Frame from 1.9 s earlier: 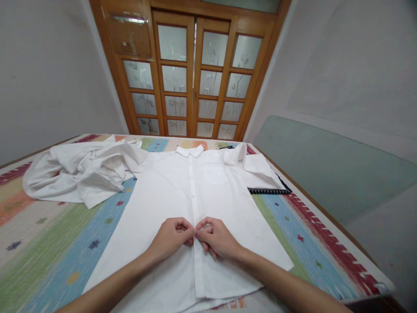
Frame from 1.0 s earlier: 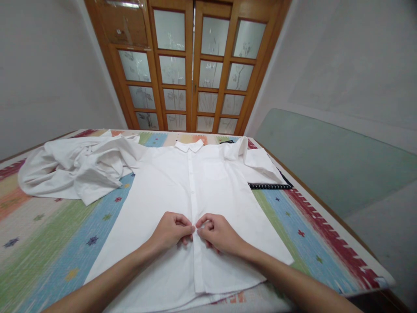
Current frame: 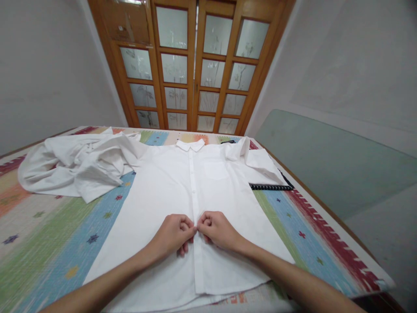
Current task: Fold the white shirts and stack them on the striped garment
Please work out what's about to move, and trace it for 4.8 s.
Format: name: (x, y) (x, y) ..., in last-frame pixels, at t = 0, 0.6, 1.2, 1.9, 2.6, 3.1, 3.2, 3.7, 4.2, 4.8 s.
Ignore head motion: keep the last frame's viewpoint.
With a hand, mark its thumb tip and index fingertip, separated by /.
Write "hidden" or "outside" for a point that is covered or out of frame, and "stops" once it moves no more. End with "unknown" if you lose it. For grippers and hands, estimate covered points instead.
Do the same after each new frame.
left hand: (202, 228)/(194, 233) (198, 232)/(194, 234) (195, 234)/(195, 234) (197, 228)/(193, 236) (191, 221)/(196, 220) (190, 232)/(201, 218) (188, 236)/(202, 219) (181, 237)/(191, 210) (148, 223)/(153, 200) (161, 210)/(164, 196)
right hand: (199, 228)/(200, 231) (199, 227)/(201, 229) (201, 229)/(201, 231) (202, 229)/(201, 230) (200, 243)/(200, 237) (205, 245)/(205, 247) (205, 229)/(199, 223) (208, 235)/(201, 210) (231, 226)/(237, 202) (244, 267)/(229, 244)

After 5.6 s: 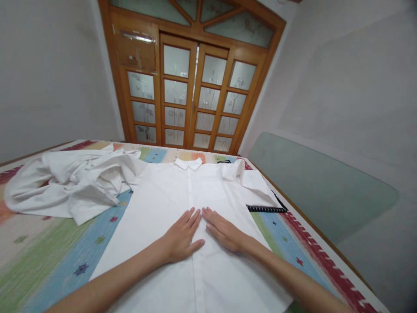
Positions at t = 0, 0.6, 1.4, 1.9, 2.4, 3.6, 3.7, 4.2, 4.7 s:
left hand: (202, 243)/(202, 217) (202, 243)/(201, 217) (202, 243)/(201, 217) (202, 242)/(202, 215) (202, 243)/(201, 214) (203, 254)/(205, 222) (204, 265)/(205, 222) (205, 267)/(205, 221) (199, 250)/(205, 223)
right hand: (210, 234)/(202, 218) (182, 184)/(186, 176) (182, 177)/(184, 171) (178, 175)/(184, 170) (178, 173)/(183, 169) (176, 182)/(184, 175) (176, 181)/(184, 173) (178, 177)/(182, 168) (188, 166)/(188, 165)

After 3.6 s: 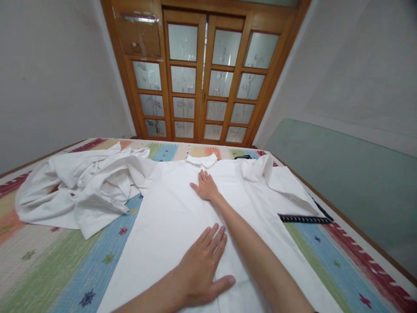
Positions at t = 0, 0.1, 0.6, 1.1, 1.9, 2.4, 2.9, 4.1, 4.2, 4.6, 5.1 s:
left hand: (231, 283)/(230, 238) (233, 300)/(230, 239) (236, 304)/(230, 237) (224, 271)/(230, 238) (223, 269)/(230, 238) (224, 269)/(230, 237) (223, 267)/(230, 237) (233, 294)/(231, 237) (233, 294)/(232, 238) (213, 230)/(205, 205) (182, 197)/(174, 184)
right hand: (191, 183)/(199, 174) (191, 182)/(199, 172) (192, 176)/(197, 166) (203, 163)/(202, 163) (203, 164)/(202, 163) (204, 163)/(200, 163) (204, 161)/(204, 160) (204, 177)/(205, 171) (205, 181)/(205, 174) (210, 194)/(210, 183) (210, 192)/(212, 182)

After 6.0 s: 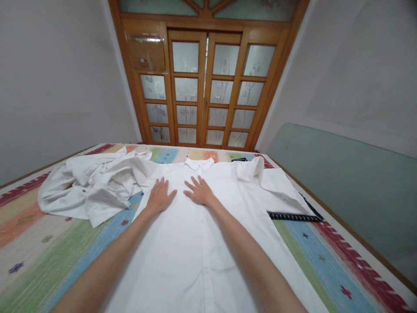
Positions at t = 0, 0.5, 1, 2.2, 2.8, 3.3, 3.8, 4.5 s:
left hand: (174, 191)/(167, 182) (134, 192)/(131, 181) (97, 176)/(101, 184) (183, 179)/(184, 177) (170, 177)/(162, 174) (161, 170)/(166, 175) (169, 178)/(169, 181) unknown
right hand: (183, 191)/(185, 182) (186, 189)/(186, 182) (184, 190)/(185, 182) (193, 178)/(195, 189) (208, 179)/(210, 178) (224, 177)/(229, 171) (238, 175)/(241, 169) (237, 178)/(237, 168)

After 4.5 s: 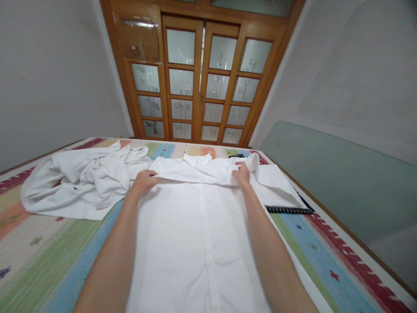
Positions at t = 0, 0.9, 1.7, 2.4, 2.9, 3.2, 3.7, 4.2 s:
right hand: (235, 174)/(235, 165) (237, 174)/(233, 168) (217, 177)/(216, 175) (218, 178)/(218, 176) (216, 178)/(215, 173) (208, 180)/(208, 173) (212, 179)/(211, 173) (211, 178)/(211, 172)

